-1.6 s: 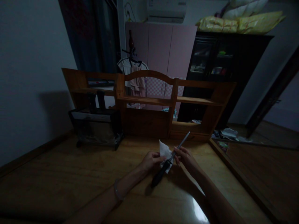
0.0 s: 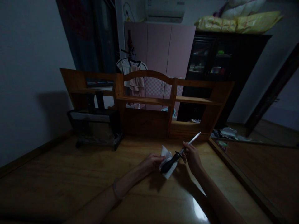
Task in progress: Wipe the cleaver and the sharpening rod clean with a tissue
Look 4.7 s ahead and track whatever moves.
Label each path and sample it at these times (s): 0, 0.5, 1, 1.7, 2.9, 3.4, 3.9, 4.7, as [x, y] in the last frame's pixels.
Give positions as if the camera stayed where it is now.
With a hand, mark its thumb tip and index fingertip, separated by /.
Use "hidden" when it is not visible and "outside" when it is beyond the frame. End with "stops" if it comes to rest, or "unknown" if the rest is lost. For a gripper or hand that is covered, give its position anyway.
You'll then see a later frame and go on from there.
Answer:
black-handled sharpening rod: [181, 152] [178, 152] [178, 153] [176, 151] [177, 151] [173, 152] [170, 156] [170, 157]
white tissue: [168, 162] [168, 161] [168, 162] [168, 162] hidden hidden [160, 155] [164, 156]
right hand: [184, 143]/[186, 149] [182, 145]/[181, 148] [182, 146]/[181, 147] [179, 146]/[179, 146] [181, 145]/[181, 145] [177, 147]/[176, 150] [175, 150]/[174, 151] [174, 150]/[174, 155]

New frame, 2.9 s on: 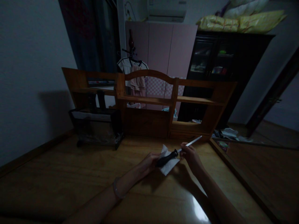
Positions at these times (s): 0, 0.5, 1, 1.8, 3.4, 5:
black-handled sharpening rod: [178, 151] [174, 152] [171, 156] [171, 157] [177, 151] [181, 147]
white tissue: hidden hidden [161, 155] [165, 156] [167, 156] [164, 152]
right hand: [182, 146]/[182, 145] [178, 147]/[177, 150] [176, 150]/[175, 152] [175, 150]/[175, 155] [180, 145]/[181, 149] [185, 143]/[184, 145]

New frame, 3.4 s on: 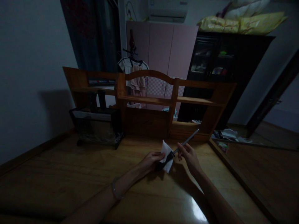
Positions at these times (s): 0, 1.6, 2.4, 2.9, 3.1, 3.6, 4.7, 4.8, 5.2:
black-handled sharpening rod: [177, 151] [181, 147] [184, 146] [183, 144] [182, 145] stops
white tissue: [167, 156] [164, 152] [161, 149] [160, 148] [159, 151] [158, 147] [154, 144] stops
right hand: [180, 145]/[180, 149] [184, 143]/[183, 145] [186, 143]/[186, 146] [186, 143]/[185, 142] [185, 142]/[184, 143] [185, 143]/[185, 147] [182, 145]/[179, 147] stops

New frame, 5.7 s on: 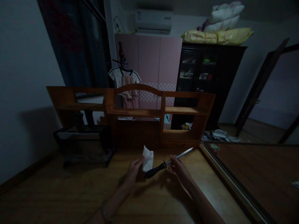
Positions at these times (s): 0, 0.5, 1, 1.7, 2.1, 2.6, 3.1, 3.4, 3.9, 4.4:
white tissue: [148, 159] [156, 169] [158, 171] [157, 168] [159, 172] [159, 171] [158, 172] [156, 171] [157, 172] [153, 168]
left hand: [145, 158]/[147, 160] [154, 165]/[156, 171] [155, 168]/[158, 170] [156, 169]/[158, 169] [159, 171]/[162, 175] [158, 169]/[159, 176] [156, 169]/[157, 175] [154, 167]/[155, 171] [155, 169]/[156, 174] [151, 165]/[151, 166]
right hand: [172, 156]/[171, 162] [168, 161]/[168, 164] [169, 159]/[168, 164] [168, 158]/[168, 162] [168, 158]/[168, 161] [174, 155]/[173, 154] [169, 159]/[168, 160] [174, 156]/[173, 157] [169, 160]/[167, 162] [172, 156]/[171, 161]

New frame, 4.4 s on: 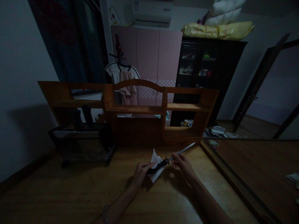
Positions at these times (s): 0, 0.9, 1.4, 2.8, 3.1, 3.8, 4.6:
black-handled sharpening rod: [171, 159] [175, 164] [174, 165] [157, 157] [156, 155] [166, 159] [167, 157]
white tissue: [156, 166] [163, 174] [163, 175] [151, 161] stops
left hand: [154, 163]/[154, 164] [161, 170]/[160, 178] [161, 171]/[161, 178] [149, 161]/[151, 167] [148, 160]/[149, 164] unknown
right hand: [175, 154]/[174, 158] [176, 153]/[176, 161] [175, 154]/[170, 163] unknown

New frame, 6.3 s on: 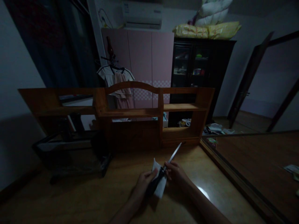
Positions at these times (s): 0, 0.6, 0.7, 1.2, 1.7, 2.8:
left hand: [158, 170]/[162, 175] [158, 170]/[160, 177] [158, 170]/[160, 178] [161, 175]/[161, 184] [158, 171]/[159, 177] [157, 170]/[159, 176]
right hand: [167, 162]/[166, 169] [170, 159]/[171, 164] [170, 159]/[171, 165] [168, 161]/[169, 163] [170, 160]/[169, 159] [171, 159]/[172, 158]

